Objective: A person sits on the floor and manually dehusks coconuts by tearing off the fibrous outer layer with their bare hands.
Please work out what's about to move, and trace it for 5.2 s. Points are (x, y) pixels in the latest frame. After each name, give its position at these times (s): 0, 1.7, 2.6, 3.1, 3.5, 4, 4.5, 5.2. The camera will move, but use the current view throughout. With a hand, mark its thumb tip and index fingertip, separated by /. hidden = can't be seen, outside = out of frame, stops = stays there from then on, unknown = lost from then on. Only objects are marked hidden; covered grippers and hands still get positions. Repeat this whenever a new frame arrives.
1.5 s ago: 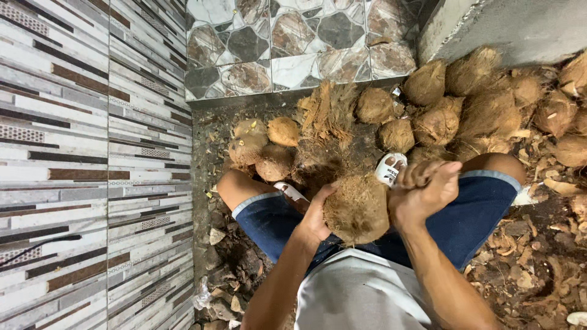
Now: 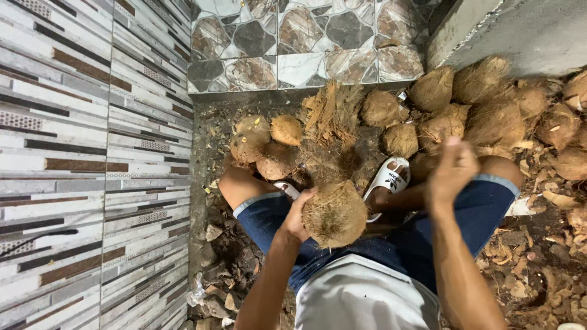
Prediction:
brown coconut with a small sprout: (334, 215) hidden hidden (320, 193) (337, 185) (356, 198) (352, 202) (350, 210)
tuft of coconut husk fiber: (454, 163) (353, 101) stops
right hand: (448, 144)/(436, 157) (353, 101)/(363, 99) (342, 99)/(363, 102) (346, 147)/(346, 147) (340, 217)/(359, 165) (357, 220)/(370, 176) (350, 230)/(367, 177) (387, 199)/(362, 207)

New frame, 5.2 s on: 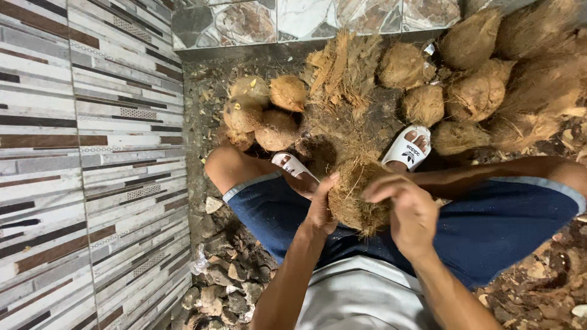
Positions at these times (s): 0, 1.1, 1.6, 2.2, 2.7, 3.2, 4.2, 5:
brown coconut with a small sprout: (359, 195) (362, 206) (363, 209) (359, 207) (361, 203) (360, 203) (357, 201) (362, 203)
strip of coconut husk fiber: hidden hidden hidden hidden hidden hidden (368, 195) (390, 183)
left hand: (336, 180)/(351, 180) (345, 186)/(355, 180) (354, 188)/(363, 187) (336, 190)/(352, 177) (337, 189)/(351, 180) (338, 185)/(350, 177) (335, 179)/(347, 174) (342, 182)/(351, 181)
right hand: (410, 203)/(374, 206) (408, 182)/(371, 207) (388, 177)/(377, 216) (385, 219)/(356, 196) (378, 190)/(367, 196) (373, 190)/(363, 202) (378, 189)/(371, 191) (408, 165)/(400, 184)

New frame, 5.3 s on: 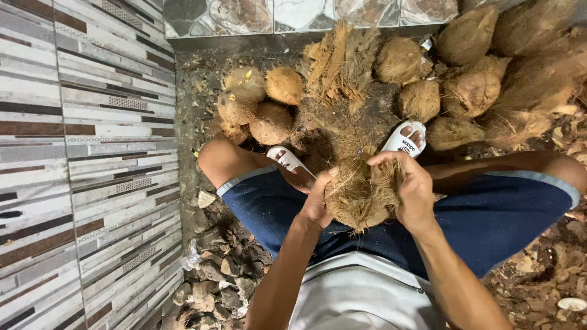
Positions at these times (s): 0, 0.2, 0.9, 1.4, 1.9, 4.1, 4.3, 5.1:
brown coconut with a small sprout: (356, 195) (353, 196) (352, 193) (339, 184) (315, 163) hidden (322, 154) (348, 172)
strip of coconut husk fiber: (386, 181) (386, 180) (414, 158) (400, 154) (360, 158) (360, 57) stops
left hand: (359, 206)/(356, 172) (350, 200)/(353, 174) (329, 179)/(347, 176) (313, 166)/(332, 166) (293, 149)/(315, 149) unknown
right hand: (420, 185)/(377, 165) (376, 192)/(369, 192) (443, 145)/(417, 168) (398, 160)/(389, 158) (351, 174)/(348, 150) (343, 51)/(370, 55) (339, 83)/(348, 80) (354, 204)/(373, 147)

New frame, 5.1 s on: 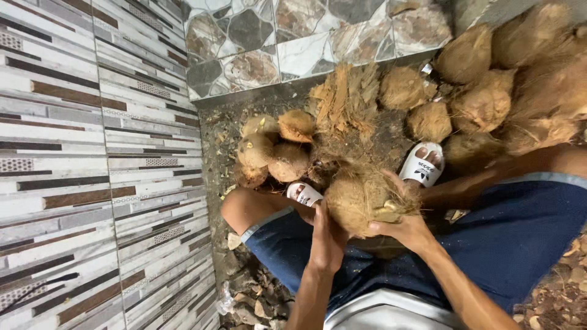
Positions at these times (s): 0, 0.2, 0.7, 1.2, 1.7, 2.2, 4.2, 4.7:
brown coconut with a small sprout: (360, 204) (377, 214) (366, 229) (364, 229) (368, 231) (344, 217) hidden hidden
small clump of coconut husk fiber: hidden hidden (397, 230) (383, 210) (400, 206) (396, 205) (361, 80) (363, 85)
left hand: (315, 204)/(330, 189) (311, 220)/(341, 201) (333, 221)/(349, 210) (336, 211)/(350, 211) (341, 212)/(351, 213) (306, 200)/(324, 196) unknown
right hand: (370, 235)/(381, 176) (397, 234)/(400, 199) (400, 259)/(387, 187) (421, 208)/(397, 228) (430, 195)/(407, 218) (389, 202)/(383, 207) (360, 74)/(366, 55) (344, 68)/(361, 60)

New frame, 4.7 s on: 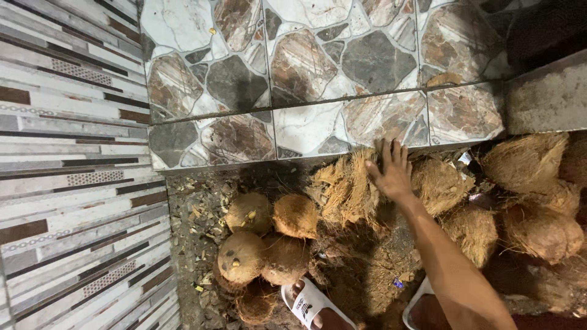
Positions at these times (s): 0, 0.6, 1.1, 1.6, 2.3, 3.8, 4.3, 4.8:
brown coconut with a small sprout: hidden outside outside (377, 320) (322, 265) (324, 254) stops
right hand: (368, 163)/(388, 145) outside/(350, 307) outside outside/(385, 320) (315, 292)/(337, 260) (349, 320)/(376, 279) outside (415, 316)/(418, 288)

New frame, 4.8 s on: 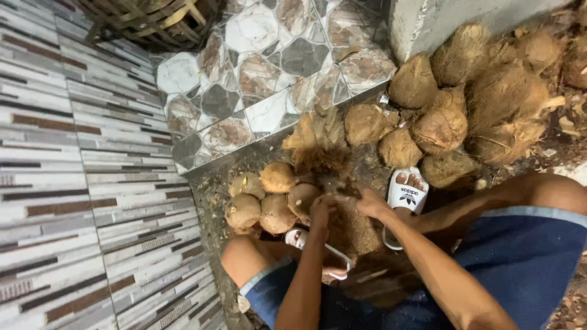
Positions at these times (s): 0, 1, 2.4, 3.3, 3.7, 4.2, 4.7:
brown fibrous coconut: (367, 124) (362, 119) (370, 142) (334, 245) (331, 241) (334, 245) (343, 261)
left hand: (331, 200)/(330, 200) (349, 112)/(343, 127) (348, 158)/(351, 154) (275, 254)/(303, 228) (285, 260)/(311, 237) (267, 271)/(308, 245) (305, 258)/(325, 244)
right hand: (346, 199)/(354, 188) (347, 115)/(388, 102) (382, 135)/(377, 139) (328, 307)/(313, 233) (379, 270)/(347, 210) (333, 308)/(335, 229) (349, 298)/(340, 263)

